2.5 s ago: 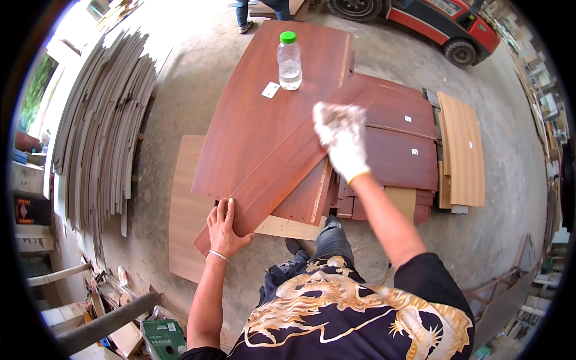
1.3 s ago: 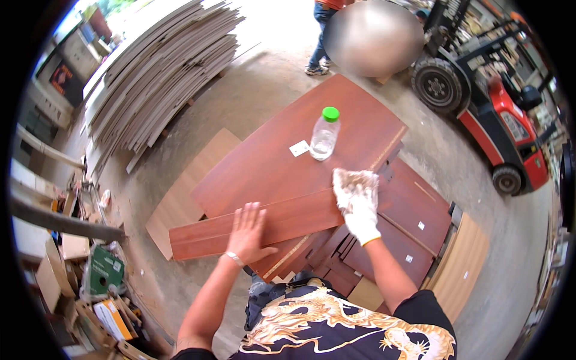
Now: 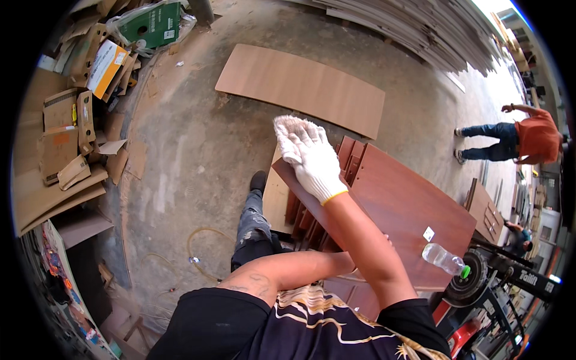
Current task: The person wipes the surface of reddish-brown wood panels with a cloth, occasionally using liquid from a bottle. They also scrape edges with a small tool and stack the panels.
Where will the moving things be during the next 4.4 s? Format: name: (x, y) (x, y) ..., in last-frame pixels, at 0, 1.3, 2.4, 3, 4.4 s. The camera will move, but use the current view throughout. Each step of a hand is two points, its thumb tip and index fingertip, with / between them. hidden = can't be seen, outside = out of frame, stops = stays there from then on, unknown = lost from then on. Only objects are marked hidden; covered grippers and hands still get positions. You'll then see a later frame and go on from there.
stained white cloth: (292, 135) (305, 200) (298, 167) (313, 164) (403, 273)
narrow reddish-brown wood strip: hidden (355, 197) (363, 223) (365, 224) (353, 214)
narrow reddish-brown wood strip: hidden (300, 169) hidden hidden (344, 226)
left hand: (381, 261)/(391, 249) (382, 267)/(392, 257) (377, 271)/(389, 259) (374, 269)/(388, 257) (345, 267)/(366, 253)
right hand: (300, 159)/(297, 140) (316, 231)/(303, 217) (306, 201)/(301, 181) (312, 189)/(308, 173) (394, 287)/(398, 281)

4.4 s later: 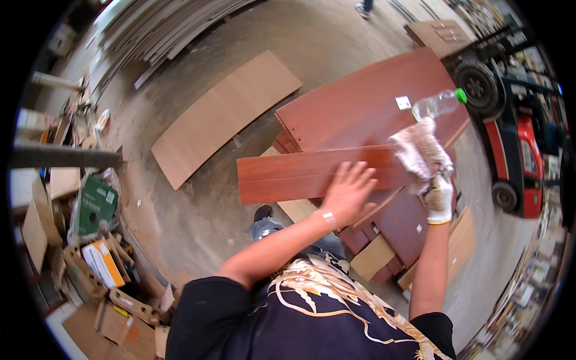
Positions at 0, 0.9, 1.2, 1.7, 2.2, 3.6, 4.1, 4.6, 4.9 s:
stained white cloth: (418, 153) (299, 187) (262, 189) (273, 173) (402, 213) (347, 299) (375, 291) (375, 291) (376, 277)
narrow reddish-brown wood strip: (328, 162) (352, 157) (361, 154) (382, 156) (381, 165) (405, 250) (414, 309) (417, 282) (406, 257)
narrow reddish-brown wood strip: (324, 184) (368, 185) (368, 185) (368, 185) (380, 191) (396, 262) (392, 300) (381, 284) (377, 273)
left hand: (369, 200)/(372, 174) (246, 154)/(251, 157) (247, 154)/(253, 159) (246, 160)/(253, 161) (269, 166)/(262, 141) (344, 268)/(356, 236) (388, 293)/(380, 291) (385, 279)/(379, 277) (378, 250)/(379, 246)
right hand: (424, 170)/(421, 162) (288, 205)/(294, 184) (272, 203)/(276, 184) (268, 183)/(279, 165) (404, 231)/(404, 215) (353, 303)/(353, 298) (387, 294)/(387, 288) (387, 290)/(383, 282) (381, 275)/(382, 270)

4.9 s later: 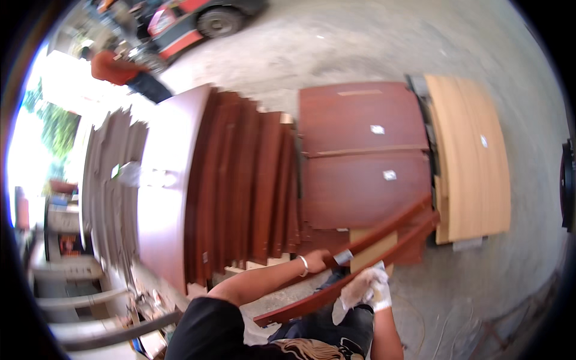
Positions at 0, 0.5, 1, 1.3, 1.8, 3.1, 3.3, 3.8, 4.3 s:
stained white cloth: (360, 287) (369, 237) (365, 208) (368, 233) (361, 280) (298, 294) (285, 291) (248, 263) (237, 255)
narrow reddish-brown wood strip: (335, 260) (357, 193) (367, 180) (372, 183) (371, 181) (356, 186) stops
narrow reddish-brown wood strip: (347, 288) (378, 226) (373, 196) stops
large reddish-brown wood panel: (169, 184) (169, 184) (169, 184) (169, 184) (169, 184) (165, 213) (165, 222) (171, 229) (146, 232)
left hand: (324, 265)/(330, 256) (344, 200)/(346, 193) (349, 183)/(354, 171) (357, 203)/(362, 178) (360, 202)/(367, 186) (199, 270)/(207, 269) (207, 274)/(211, 269) (188, 296)/(191, 291) (167, 239)/(146, 228)
right hand: (368, 280)/(367, 272) (377, 230)/(377, 229) (374, 202)/(370, 205) (379, 226)/(373, 227) (372, 272)/(368, 271) (307, 290)/(301, 281) (293, 287)/(288, 277) (254, 257)/(251, 247) (248, 253)/(246, 242)

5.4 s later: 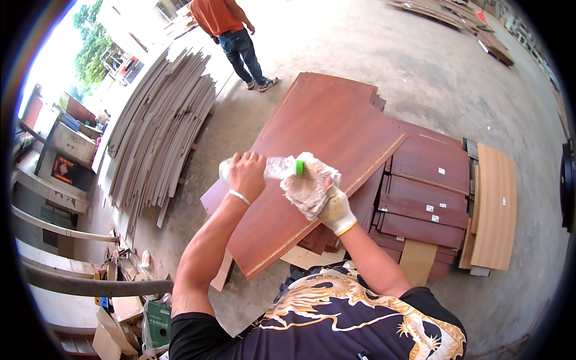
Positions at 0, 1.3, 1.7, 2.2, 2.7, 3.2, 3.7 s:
stained white cloth: (309, 184) (269, 260) (273, 261) (328, 214) (408, 131) (263, 269) (320, 264)
large reddish-brown wood panel: (301, 166) (305, 185) (299, 184) (299, 187) (304, 186) (299, 182) (274, 196)
clear plastic bottle with green cap: (261, 168) (323, 123) stops
left hand: (259, 171)/(261, 167) (232, 243)/(238, 246) (238, 240)/(242, 245) (232, 240)/(237, 244) (224, 243)/(228, 247) (231, 240)/(233, 244) (244, 235)/(252, 238)
right hand: (332, 174)/(311, 168) (273, 265)/(270, 263) (284, 251)/(287, 241) (336, 213)/(335, 203) (402, 145)/(408, 136) (262, 273)/(258, 263) (325, 269)/(322, 263)

